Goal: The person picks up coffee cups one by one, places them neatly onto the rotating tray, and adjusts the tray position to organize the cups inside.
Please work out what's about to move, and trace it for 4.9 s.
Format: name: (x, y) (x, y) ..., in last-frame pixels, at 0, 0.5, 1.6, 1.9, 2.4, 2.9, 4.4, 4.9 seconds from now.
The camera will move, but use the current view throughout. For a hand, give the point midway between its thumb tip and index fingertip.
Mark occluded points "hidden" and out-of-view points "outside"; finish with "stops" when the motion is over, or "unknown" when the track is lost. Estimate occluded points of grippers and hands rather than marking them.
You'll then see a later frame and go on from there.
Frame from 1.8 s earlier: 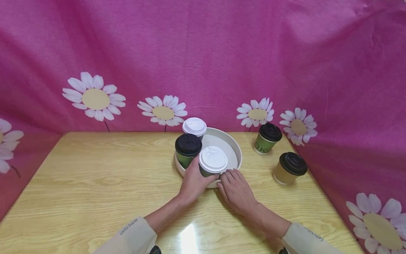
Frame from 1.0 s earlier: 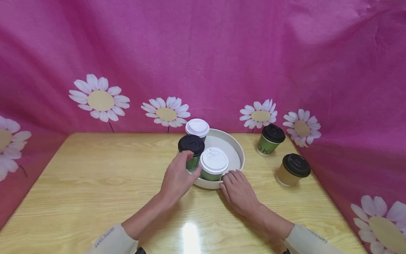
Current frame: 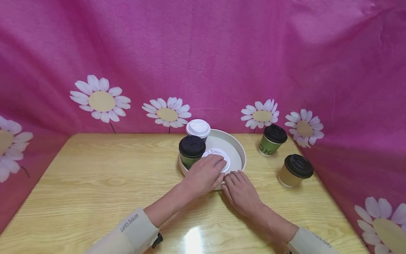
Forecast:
green cup with white lid: (216, 164) (216, 164) (215, 164) (215, 164) (211, 164) (207, 162) (198, 158) (197, 156)
green cup with black lid: (192, 151) (192, 151) (192, 151) (192, 151) (190, 148) (190, 145) (192, 137) (193, 136)
dark cup with white lid: (199, 132) (199, 132) (199, 132) (199, 132) (202, 131) (204, 131) (212, 130) (213, 130)
left hand: (226, 166) (226, 166) (226, 166) (225, 166) (221, 166) (218, 165) (207, 160) (205, 158)
right hand: (225, 181) (234, 168) (239, 163) (238, 166) (237, 169) (234, 174) (224, 178) (221, 178)

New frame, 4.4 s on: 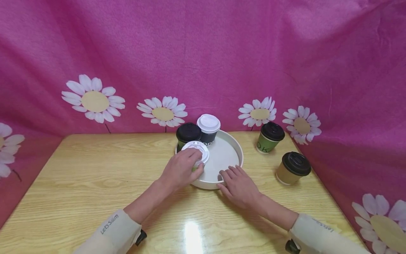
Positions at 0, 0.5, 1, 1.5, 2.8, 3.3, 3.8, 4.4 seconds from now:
left hand: (204, 160) (201, 158) (201, 156) (214, 178) (213, 182) stops
right hand: (221, 178) (219, 178) (217, 179) (216, 179) (221, 178) (243, 171) (265, 175) (290, 180)

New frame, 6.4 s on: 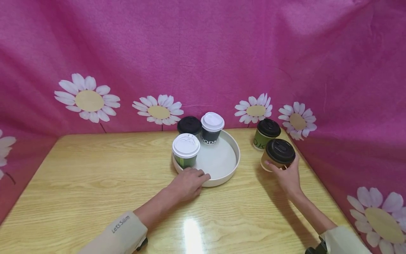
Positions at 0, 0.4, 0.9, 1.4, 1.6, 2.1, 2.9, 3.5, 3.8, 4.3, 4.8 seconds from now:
brown cup with black lid: (277, 155) (265, 154) (249, 150) (233, 152) (230, 152) (225, 154) (216, 157) (214, 159) (214, 160) stops
left hand: (207, 179) (206, 179) (206, 179) (206, 180) (208, 177) (213, 165) (218, 160) (218, 162) (217, 162) (216, 164) (214, 164)
right hand: (276, 154) (264, 152) (249, 149) (234, 151) (230, 152) (225, 153) (218, 157) (217, 159) (216, 160) (214, 162) (214, 162)

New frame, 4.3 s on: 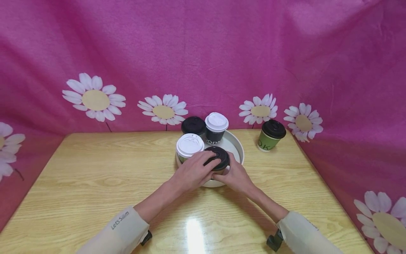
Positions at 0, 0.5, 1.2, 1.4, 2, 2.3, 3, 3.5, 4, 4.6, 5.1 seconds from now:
green cup with white lid: (190, 149) (190, 149) (190, 149) (190, 149) (190, 149) (190, 149) (188, 147) (188, 145) (187, 142) stops
brown cup with black lid: (216, 162) (215, 162) (215, 162) (215, 162) (215, 162) (214, 162) (212, 162) (209, 162) (206, 161) (204, 161) (202, 160)
green cup with black lid: (194, 129) (194, 129) (194, 129) (194, 129) (194, 129) (194, 129) (195, 128) (197, 128) (200, 127) stops
dark cup with white lid: (216, 128) (216, 128) (216, 128) (216, 128) (216, 128) (216, 128) (217, 129) (220, 130) (223, 131) (224, 132) (226, 132)
left hand: (219, 165) (218, 165) (217, 165) (217, 165) (216, 164) (216, 164) (216, 165) (214, 165) (212, 164) (210, 162) (207, 161)
right hand: (218, 162) (218, 163) (236, 146) (240, 145) (241, 148) (241, 149) (241, 151) (241, 154) (238, 157) stops

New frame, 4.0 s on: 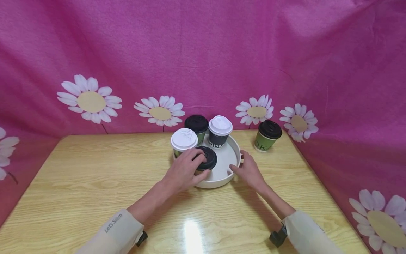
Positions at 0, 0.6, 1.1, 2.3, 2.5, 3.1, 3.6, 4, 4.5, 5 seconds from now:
brown cup with black lid: (204, 162) (201, 161) (199, 161) (195, 159) stops
left hand: (209, 165) (207, 163) (204, 162) (220, 177) (220, 178) (217, 179) stops
right hand: (236, 157) (236, 160) (235, 160) (236, 163) (235, 163) (243, 159) (265, 146) (271, 142) (272, 138) (269, 137)

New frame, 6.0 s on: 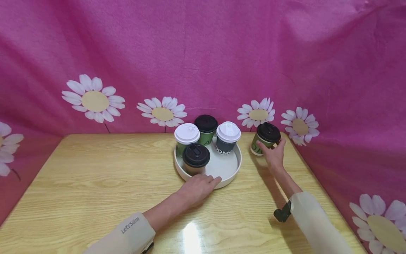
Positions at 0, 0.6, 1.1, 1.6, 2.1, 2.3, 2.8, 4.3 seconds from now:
green cup with black lid: (265, 139) (262, 142) (252, 147) (239, 151) (231, 154) (230, 155) (228, 157) (224, 157)
left hand: (216, 180) (217, 180) (217, 180) (217, 180) (216, 181) (216, 181) (217, 180) (225, 169)
right hand: (267, 138) (265, 142) (255, 147) (243, 151) (235, 153) (234, 154) (231, 156) (228, 157)

